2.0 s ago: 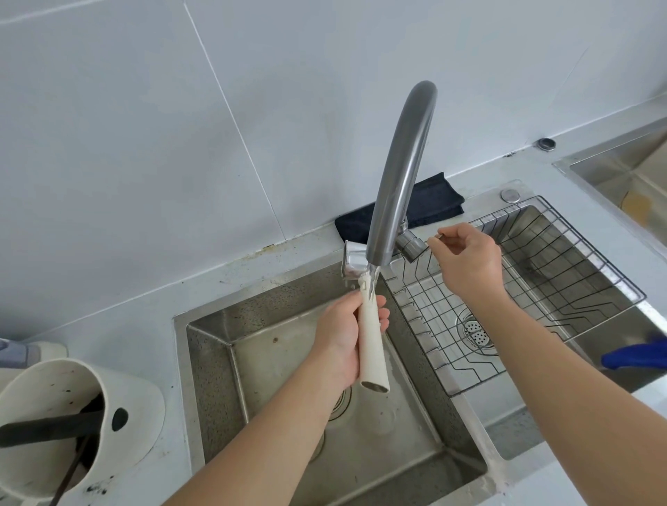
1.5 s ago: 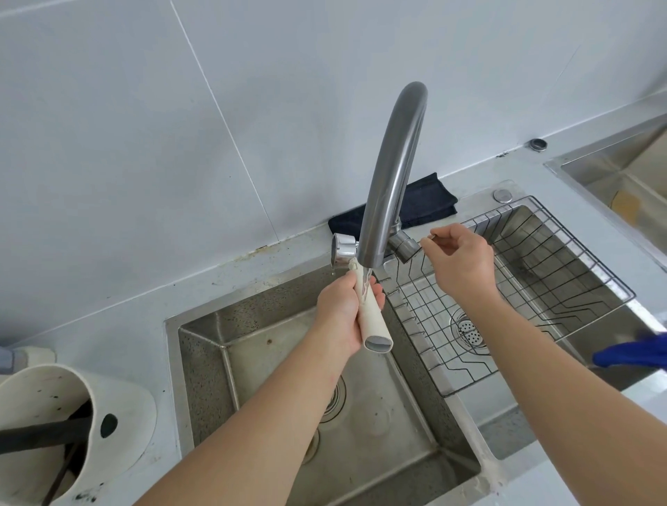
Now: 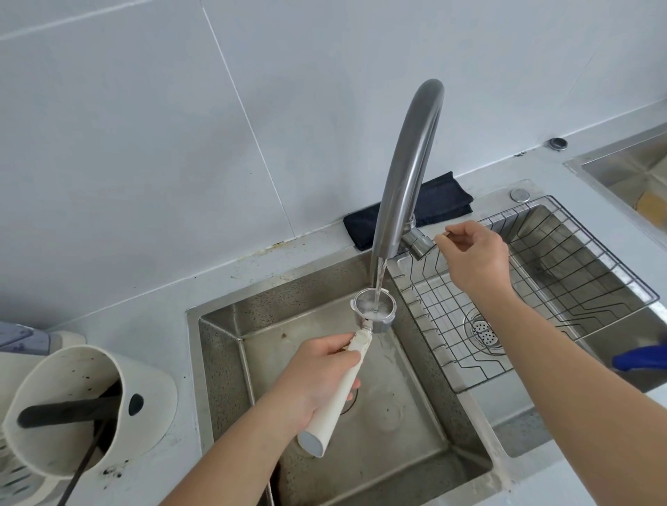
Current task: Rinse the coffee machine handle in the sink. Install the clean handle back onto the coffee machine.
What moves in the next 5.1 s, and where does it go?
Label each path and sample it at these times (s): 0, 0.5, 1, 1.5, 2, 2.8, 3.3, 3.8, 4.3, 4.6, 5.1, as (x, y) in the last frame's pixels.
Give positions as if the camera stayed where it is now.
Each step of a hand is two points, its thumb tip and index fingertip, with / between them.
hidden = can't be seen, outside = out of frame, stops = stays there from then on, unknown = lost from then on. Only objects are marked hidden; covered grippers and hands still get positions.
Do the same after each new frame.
cream-handled portafilter: (352, 360) (338, 354) (316, 337) (295, 320) (296, 320) (286, 325) (275, 354) (293, 399) (288, 425) (262, 450) outside
left hand: (358, 357)/(372, 339) (346, 358)/(357, 328) (325, 344)/(334, 306) (298, 329)/(307, 293) (289, 335)/(302, 301) (279, 341)/(291, 305) (283, 359)/(286, 325) (301, 386)/(302, 364) (294, 399)/(297, 373) (266, 420)/(270, 391) (146, 504)/(158, 468)
right hand: (441, 234)/(445, 234) (445, 232)/(448, 229) (443, 230)/(445, 230) (438, 219)/(438, 219) (440, 219)/(439, 220) (440, 219)/(439, 223) (447, 255)/(433, 263) (334, 421)/(325, 423) outside/(278, 470) outside/(253, 496) outside

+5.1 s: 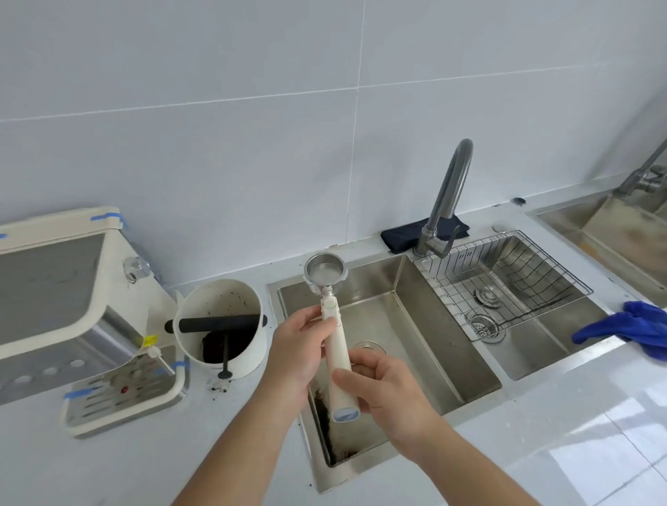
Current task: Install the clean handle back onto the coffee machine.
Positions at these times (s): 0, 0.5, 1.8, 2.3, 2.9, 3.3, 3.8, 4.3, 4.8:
cream-handled portafilter: (335, 335) (254, 384) (77, 499) (66, 455) (71, 414) (60, 408) (35, 411) (17, 416) outside
left hand: (333, 321)/(335, 307) (258, 370)/(263, 350) (23, 492)/(39, 462) outside (29, 307)/(48, 276) (29, 302)/(47, 276) (25, 303)/(47, 276) stops
right hand: (335, 376)/(325, 365) (241, 439)/(240, 419) outside outside/(64, 481) (53, 465)/(57, 430) (17, 458)/(48, 419) outside/(22, 416) outside/(6, 416) outside

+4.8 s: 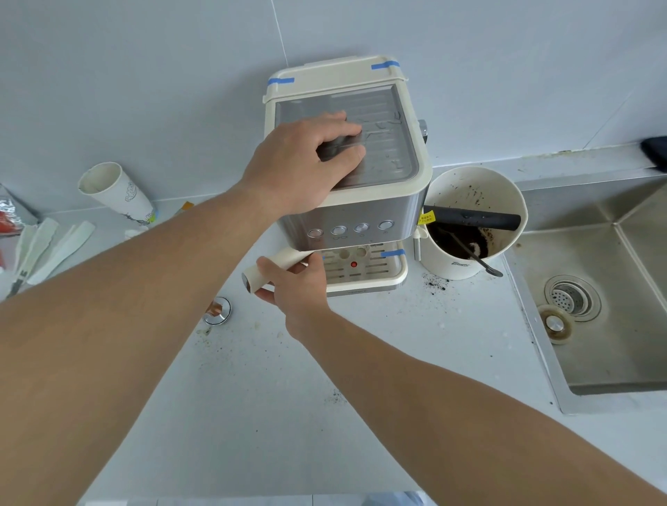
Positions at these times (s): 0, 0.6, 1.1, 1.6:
cream-handled portafilter: (292, 258) (328, 268) (347, 271) (350, 271)
left hand: (359, 143)/(361, 125) (360, 145)/(362, 125) (361, 159)/(365, 121) (361, 158)/(364, 123)
right hand: (255, 260)/(282, 258) (300, 300)/(309, 270) (328, 312)/(331, 283) (328, 311)/(331, 282)

